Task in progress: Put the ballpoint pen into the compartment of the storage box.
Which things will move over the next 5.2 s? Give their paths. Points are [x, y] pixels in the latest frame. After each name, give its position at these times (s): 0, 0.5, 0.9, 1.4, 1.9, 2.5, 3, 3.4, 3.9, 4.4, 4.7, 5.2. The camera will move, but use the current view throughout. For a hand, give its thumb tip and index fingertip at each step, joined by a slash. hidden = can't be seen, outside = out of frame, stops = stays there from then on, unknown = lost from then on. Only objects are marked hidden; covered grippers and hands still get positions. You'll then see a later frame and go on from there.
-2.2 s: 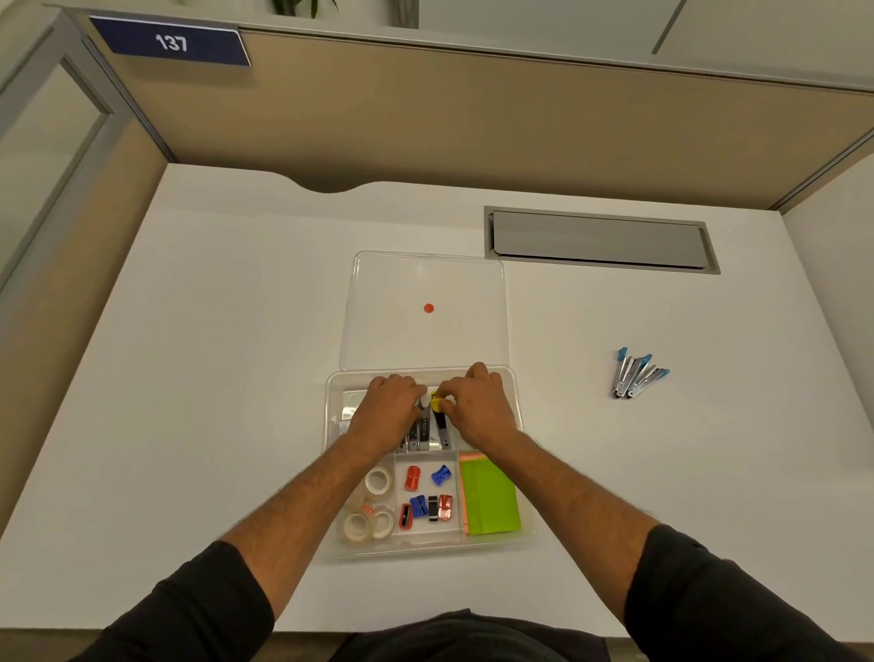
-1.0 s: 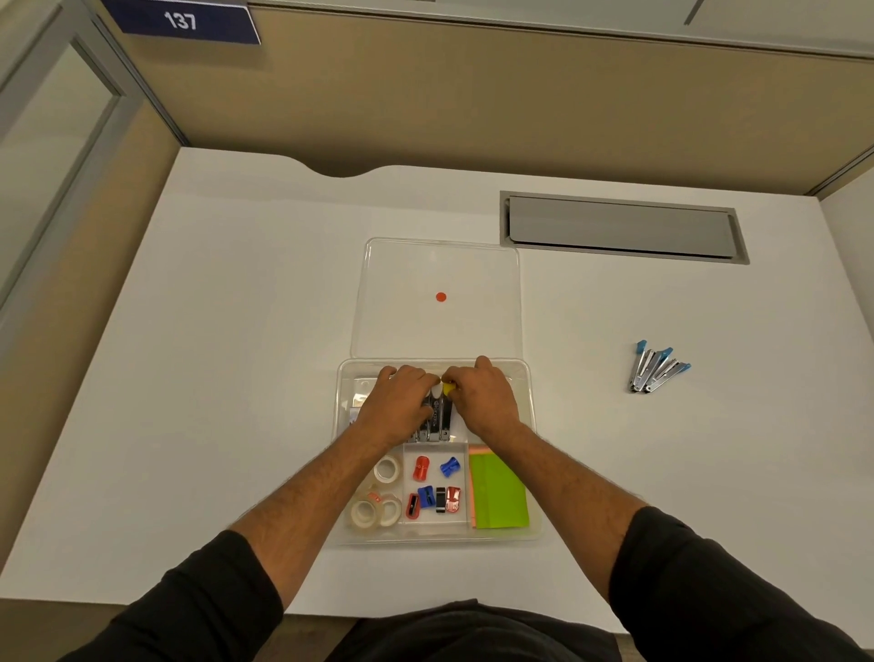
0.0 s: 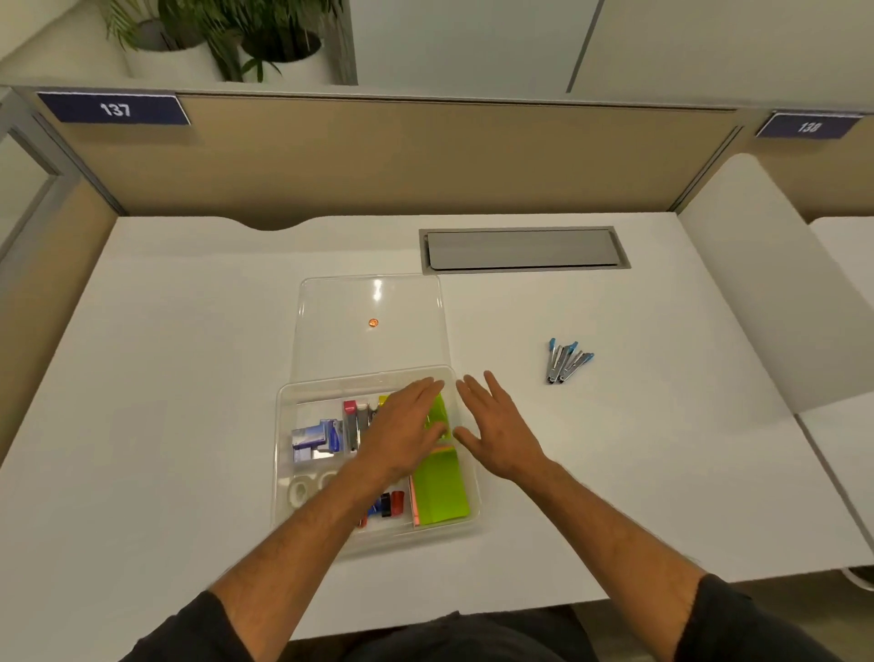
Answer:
bunch of blue and silver pens: [554, 360] [554, 360] [554, 360] [557, 357] [532, 366] [527, 368] [522, 372] [468, 380] [354, 403] [311, 412] [325, 401] [340, 393]
bunch of blue and silver pens: [574, 364] [574, 364] [574, 364] [574, 364] [576, 363] [577, 380] [575, 370] [530, 371] [430, 389] [369, 428] [379, 429] [372, 431]
left hand: [449, 422]/[441, 378] [524, 405]/[512, 366] [539, 405]/[530, 375] [565, 372]/[558, 356] [523, 378]/[528, 358] [525, 371]/[527, 342] [529, 380]/[529, 352] [475, 396]/[476, 362] [369, 415]/[361, 376] [324, 423]/[313, 381] [344, 411]/[330, 377] [349, 408]/[332, 380]
right hand: [457, 426]/[464, 381] [541, 412]/[547, 369] [590, 409]/[592, 373] [606, 399]/[604, 373] [601, 364]/[587, 347] [599, 383]/[594, 376] [587, 378]/[590, 372] [539, 380]/[544, 367] [439, 390]/[445, 381] [378, 429]/[374, 412] [392, 431]/[380, 398] [393, 430]/[383, 410]

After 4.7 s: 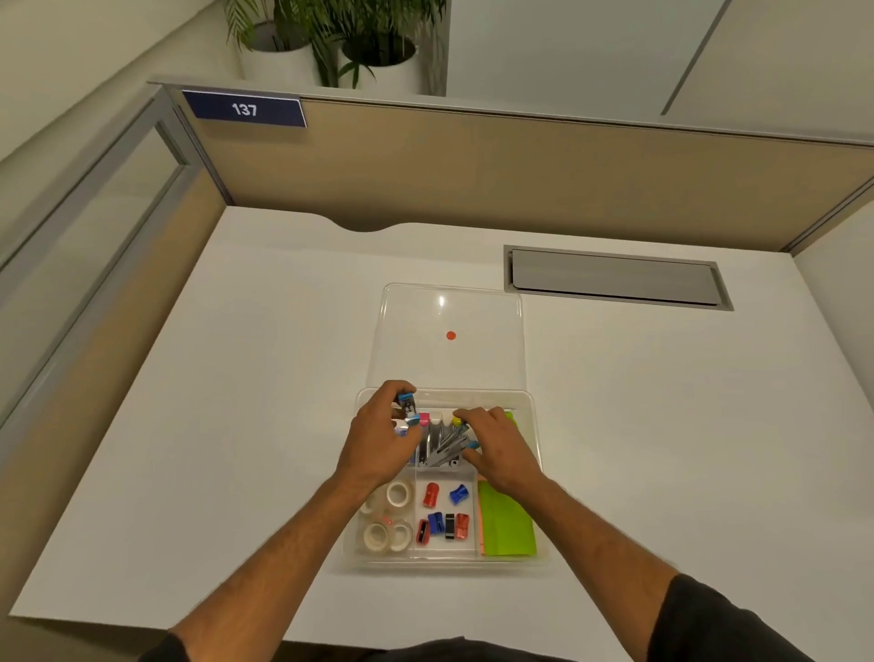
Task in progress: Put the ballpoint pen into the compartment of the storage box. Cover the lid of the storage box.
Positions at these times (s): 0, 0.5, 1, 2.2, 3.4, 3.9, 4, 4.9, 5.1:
bunch of blue and silver pens: [407, 412] [420, 405] [430, 405] [442, 428] stops
clear plastic lid with red dot: [451, 336] [451, 336] [451, 336] [451, 336] [451, 334] [448, 314] [451, 305] [453, 430] [454, 468]
left hand: [426, 426]/[418, 390] [429, 422]/[418, 393] [433, 421]/[423, 391] [426, 442]/[425, 415] [375, 365]/[363, 351] [362, 346]/[363, 333] [362, 338]/[362, 324] [339, 498]/[339, 472] [339, 535]/[342, 506]
right hand: [465, 451]/[457, 415] [464, 450]/[457, 427] [462, 406]/[460, 390] [461, 413]/[458, 410] [519, 367]/[531, 361] [521, 351]/[528, 337] [527, 344]/[532, 330] [562, 496]/[560, 468] [567, 543]/[560, 509]

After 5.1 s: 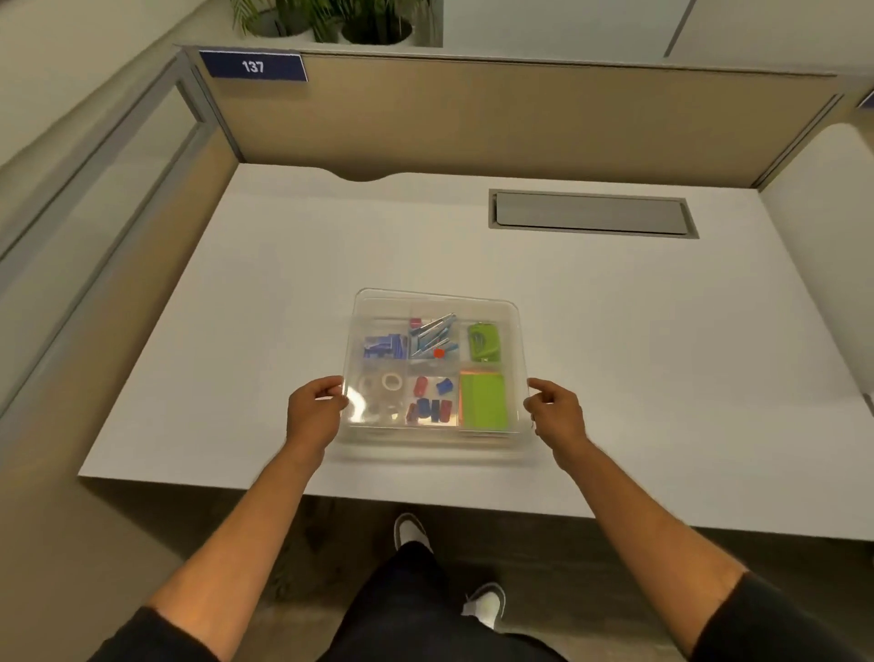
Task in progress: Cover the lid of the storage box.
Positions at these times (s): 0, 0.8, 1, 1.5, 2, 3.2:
left hand: [342, 401]/[344, 380] [343, 401]/[343, 381] [345, 400]/[343, 380] [356, 320]/[355, 316] [364, 302]/[364, 313] [349, 368]/[355, 367]
right hand: [532, 407]/[528, 383] [525, 403]/[520, 382] [521, 398]/[521, 382] [517, 325]/[515, 324] [506, 309]/[506, 316] [512, 370]/[512, 376]

